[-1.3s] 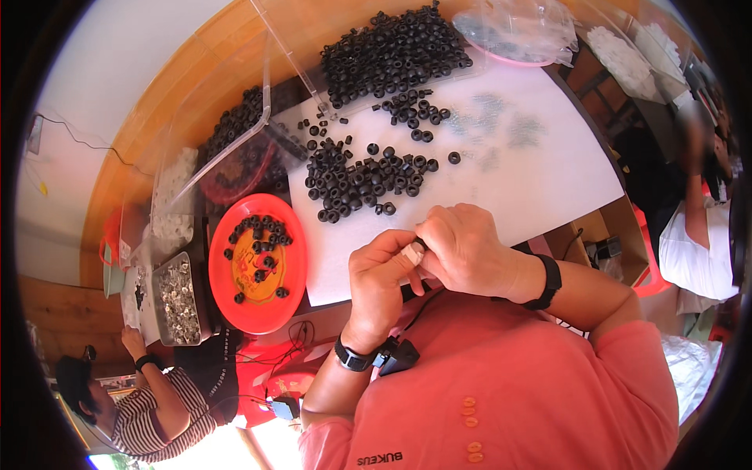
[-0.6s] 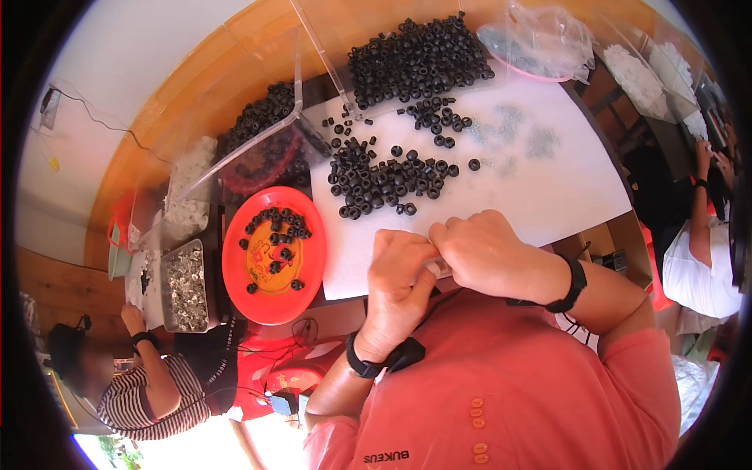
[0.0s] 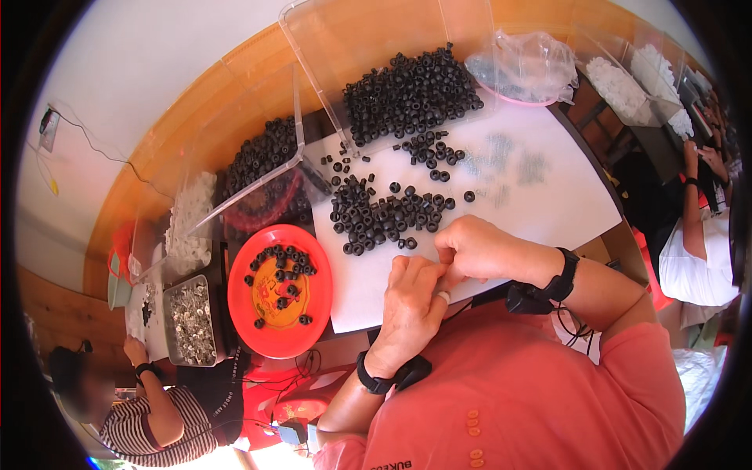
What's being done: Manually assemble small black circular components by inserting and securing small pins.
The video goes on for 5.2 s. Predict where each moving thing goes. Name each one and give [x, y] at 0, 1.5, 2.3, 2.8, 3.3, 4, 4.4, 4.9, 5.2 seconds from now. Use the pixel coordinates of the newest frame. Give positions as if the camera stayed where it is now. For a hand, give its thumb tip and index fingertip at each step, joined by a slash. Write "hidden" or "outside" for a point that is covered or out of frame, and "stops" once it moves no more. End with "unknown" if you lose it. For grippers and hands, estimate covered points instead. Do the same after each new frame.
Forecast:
black round plastic housing: hidden [446, 273] [454, 273] [374, 284] [291, 291] stops
black round plastic housing: [411, 243] [411, 243] [411, 243] [411, 243] [413, 243] [407, 261] [407, 269] [420, 266] [422, 267]
left hand: [438, 293]/[445, 272] [443, 280]/[449, 269] [443, 277]/[448, 273] [303, 286]/[294, 278] [411, 252]/[409, 239] [397, 272]/[405, 256] [408, 276]/[410, 258] [422, 272]/[425, 254] [424, 274]/[428, 259]
right hand: [450, 279]/[453, 270] [456, 269]/[462, 265] [458, 267]/[463, 266] [500, 223]/[504, 221] [463, 237]/[461, 229] [448, 222]/[443, 218] [451, 223]/[445, 219] [451, 233]/[444, 229] [440, 262]/[431, 260]

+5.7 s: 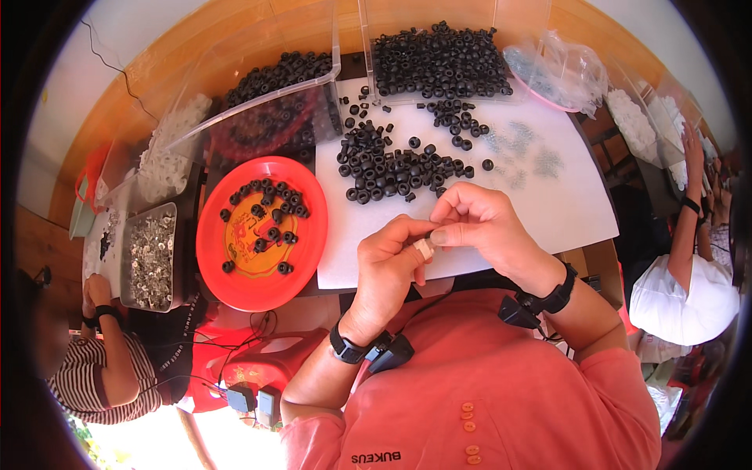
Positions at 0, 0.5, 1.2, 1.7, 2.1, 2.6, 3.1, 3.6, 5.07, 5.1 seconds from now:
black round plastic housing: [428, 237] [417, 227] [404, 226] [411, 227] [425, 228] [440, 223] [441, 226] [445, 230] stops
small black cylindrical insert: hidden hidden hidden hidden hidden [459, 209] [445, 220] [443, 226] hidden hidden
left hand: [431, 244]/[439, 230] [414, 234]/[420, 216] [396, 230]/[407, 212] [405, 232]/[409, 214] [418, 232]/[419, 213] [433, 232]/[436, 212] [438, 232]/[440, 218] [439, 234]/[441, 222] [432, 234]/[436, 222] [432, 234]/[436, 221]
right hand: [436, 231]/[436, 222] [434, 211]/[435, 210] [472, 232]/[468, 223] [458, 230]/[460, 226] [454, 235]/[457, 230] [464, 213]/[471, 206] [448, 223]/[455, 216] [447, 222]/[452, 221] [448, 247]/[458, 237] [448, 248]/[458, 238]

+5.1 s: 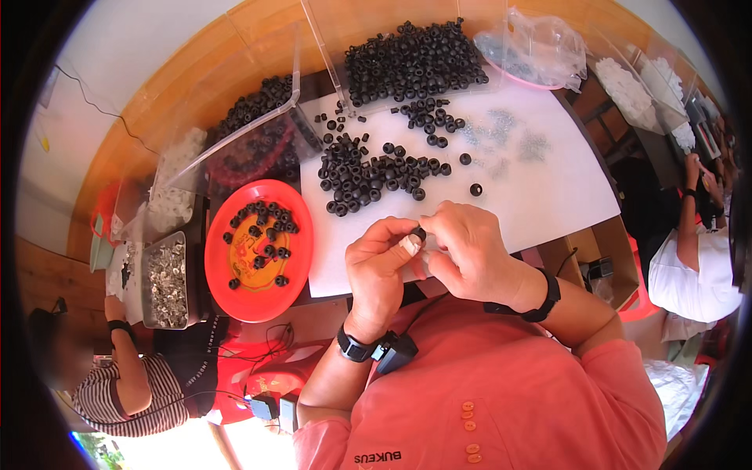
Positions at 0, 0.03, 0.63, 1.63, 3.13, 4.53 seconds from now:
black round plastic housing: [418, 234] [419, 234] [441, 254] hidden [442, 249] [437, 239]
left hand: [413, 237]/[416, 224] [413, 236]/[416, 223] [436, 251]/[442, 258] [418, 263]/[438, 243] [437, 253]/[443, 245] [431, 243]/[438, 235]
right hand: [430, 247]/[435, 237] [429, 248]/[435, 238] [433, 262]/[452, 249] [438, 256]/[443, 240] [456, 245]/[459, 242] [446, 236]/[450, 233]

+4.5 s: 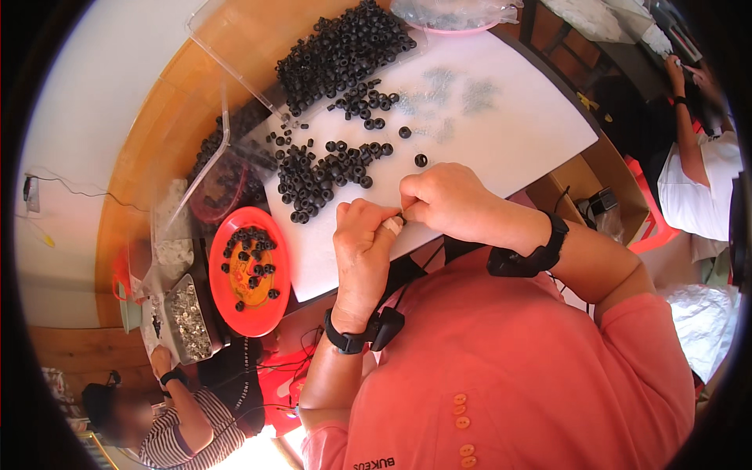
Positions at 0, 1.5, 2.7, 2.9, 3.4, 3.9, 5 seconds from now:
black round plastic housing: [401, 219] [391, 214] [383, 209] [385, 208] [382, 210] [383, 208] hidden
left hand: [395, 224]/[399, 215] [383, 226]/[388, 212] [382, 214]/[382, 201] [383, 213]/[383, 200] [378, 213]/[381, 205] [371, 208]/[376, 197] [265, 259]/[263, 253]
right hand: [409, 213]/[414, 209] [411, 217]/[408, 210] [391, 202]/[383, 195] [399, 199]/[382, 192] [391, 207]/[391, 199] [385, 217]/[387, 204] [443, 152]/[444, 144]

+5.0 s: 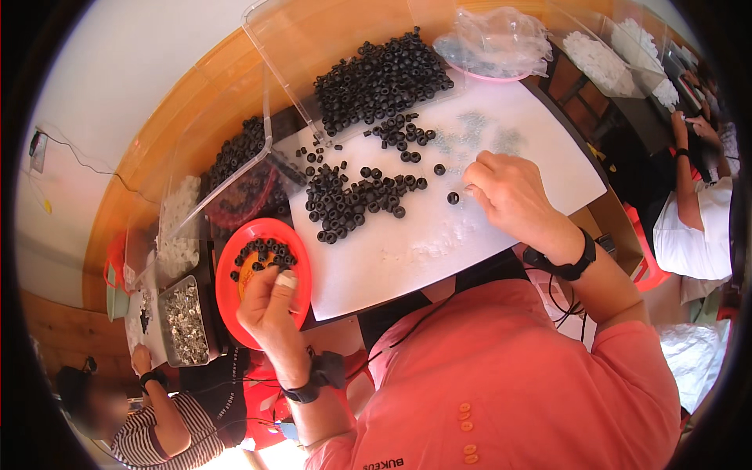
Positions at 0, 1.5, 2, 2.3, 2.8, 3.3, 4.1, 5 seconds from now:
black round plastic housing: [452, 197] [410, 252] [415, 247] [418, 251] [409, 248] [422, 248] [420, 257] [428, 254]
left hand: [287, 274]/[284, 267] [396, 271]/[405, 247] [411, 257]/[415, 241] [417, 258]/[419, 241] [403, 253]/[407, 238] [413, 260]/[417, 243] [412, 267]/[416, 250] [418, 267]/[422, 249]
right hand: [472, 192]/[475, 185] [468, 211]/[466, 206] [440, 240]/[444, 236] [432, 245]/[438, 240] [443, 301]/[400, 271] outside [377, 187]/[381, 181] [364, 173]/[359, 176]

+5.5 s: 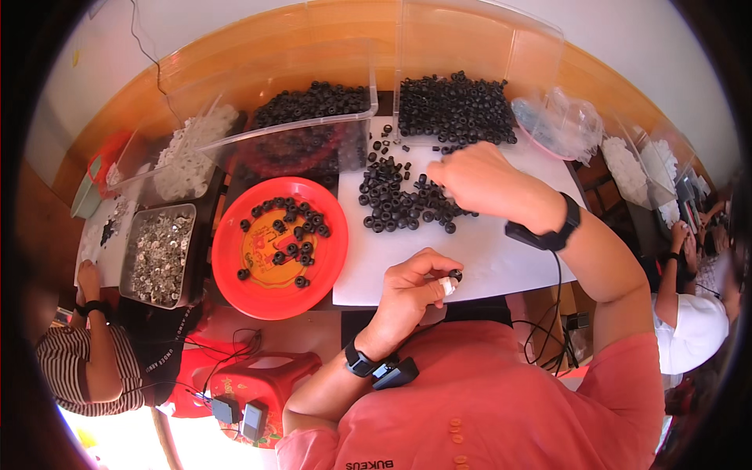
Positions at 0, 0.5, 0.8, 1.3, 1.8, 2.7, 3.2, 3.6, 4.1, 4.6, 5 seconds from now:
black round plastic housing: [455, 276] [448, 272] [445, 270] [449, 254] stops
small black cylindrical insert: hidden [485, 247] [485, 247] hidden hidden hidden [461, 246] [461, 246] stops
left hand: [451, 282]/[461, 268] [447, 281]/[454, 267] [445, 279]/[449, 264] [445, 258]/[449, 243] [448, 260]/[455, 243] [445, 259]/[450, 248] stops
right hand: [451, 190]/[446, 182] [500, 245]/[502, 241] [488, 251]/[488, 247] [475, 255]/[477, 250] [472, 244]/[479, 240] [457, 248]/[465, 248] [464, 252]/[465, 249] [462, 251]/[466, 248] [464, 249]/[460, 248] [459, 246]/[456, 248] [462, 248]/[463, 245]

